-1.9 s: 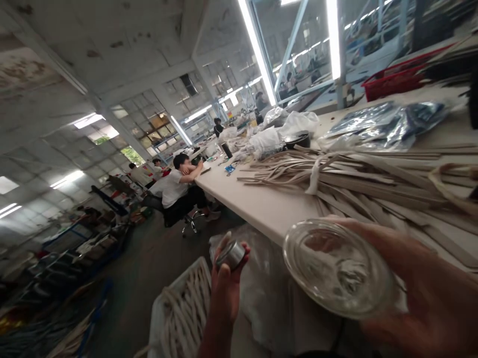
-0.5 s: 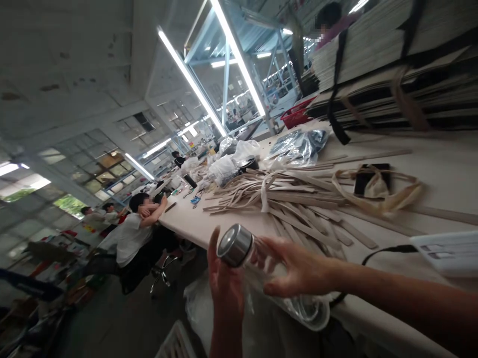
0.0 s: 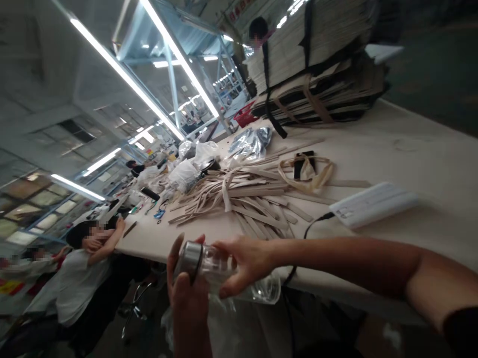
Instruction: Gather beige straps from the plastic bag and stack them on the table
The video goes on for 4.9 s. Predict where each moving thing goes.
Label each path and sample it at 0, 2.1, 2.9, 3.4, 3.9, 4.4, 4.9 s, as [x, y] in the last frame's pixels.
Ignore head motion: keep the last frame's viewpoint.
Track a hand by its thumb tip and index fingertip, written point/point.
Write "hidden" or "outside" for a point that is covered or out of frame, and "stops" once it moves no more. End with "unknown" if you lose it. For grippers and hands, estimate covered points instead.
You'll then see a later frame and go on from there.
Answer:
clear glass bottle: [235, 275] [266, 140] hidden hidden [241, 148] hidden hidden
round silver metal lid: [190, 263] [259, 125] hidden hidden [234, 138] hidden hidden
left hand: [179, 273]/[180, 240] [229, 244]/[228, 235] [229, 242]/[228, 236] [229, 242]/[227, 236] [229, 241]/[228, 236] [231, 241]/[229, 234] [233, 239]/[230, 237]
right hand: [224, 305]/[214, 267] [254, 138]/[261, 133] unknown

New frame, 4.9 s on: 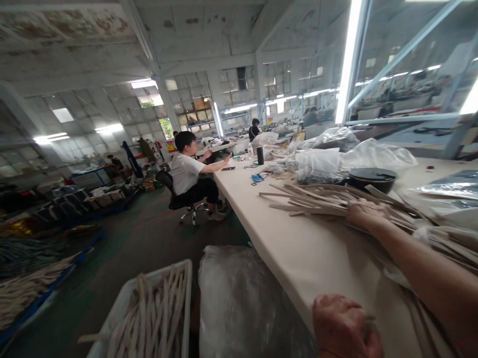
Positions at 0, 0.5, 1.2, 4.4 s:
handful of flat beige straps: [362, 212] [363, 216] [391, 312] outside
left hand: [381, 335]/[372, 321] [381, 339]/[374, 325] [320, 284]/[323, 274] [265, 314]/[265, 326]

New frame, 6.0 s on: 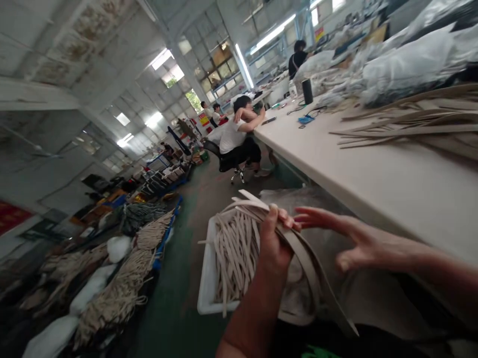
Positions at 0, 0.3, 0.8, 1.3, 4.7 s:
handful of flat beige straps: [302, 254] [298, 251] [341, 270] [342, 309] [345, 287]
left hand: [274, 202]/[276, 213] [252, 192]/[256, 203] [255, 195]/[266, 200] [270, 232]/[269, 237] [328, 263]/[343, 274]
right hand: [342, 258]/[300, 204] [315, 300]/[299, 283] unknown

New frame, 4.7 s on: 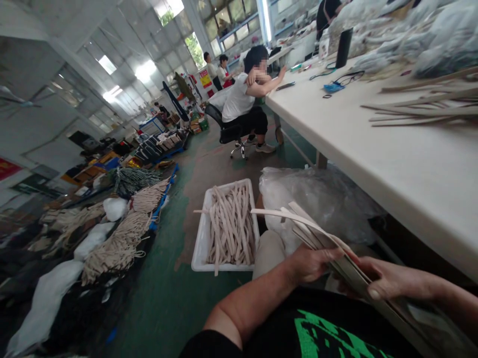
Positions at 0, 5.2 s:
handful of flat beige straps: [355, 273] [370, 266]
left hand: [343, 251]/[354, 261] [278, 251]/[277, 256]
right hand: [367, 291]/[348, 293] [348, 255]/[340, 260]

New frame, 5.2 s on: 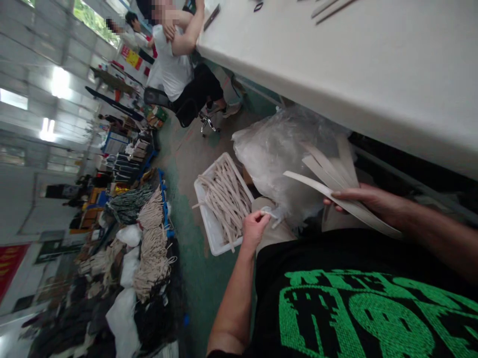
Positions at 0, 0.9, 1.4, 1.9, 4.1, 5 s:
handful of flat beige straps: [350, 197] [315, 189] [315, 186] [314, 182] [339, 213] [334, 219]
thin white plastic strip: [270, 214] [271, 189] [282, 188] [293, 187] [260, 205] [265, 208]
left hand: [269, 215]/[271, 219] [251, 188]/[258, 197] [320, 236]/[323, 237] [312, 194]/[308, 198] [253, 198]/[261, 205] [263, 200]/[269, 206]
right hand: [326, 197]/[322, 202] [296, 191]/[294, 194] unknown

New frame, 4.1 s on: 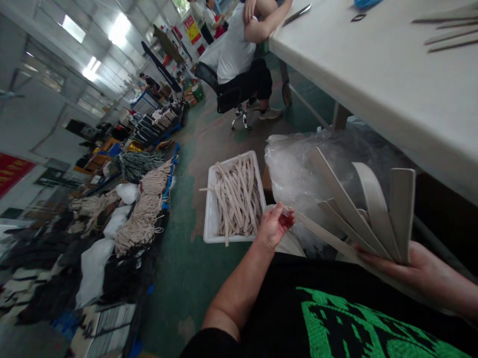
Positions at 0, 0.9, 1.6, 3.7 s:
handful of flat beige straps: [381, 249] [372, 252] [368, 253] [345, 239]
thin white plastic strip: [286, 210] [289, 215] [289, 216] [294, 221]
left hand: [282, 200]/[286, 210] [291, 206]/[293, 215] [291, 208]/[294, 217] [307, 225]/[309, 232]

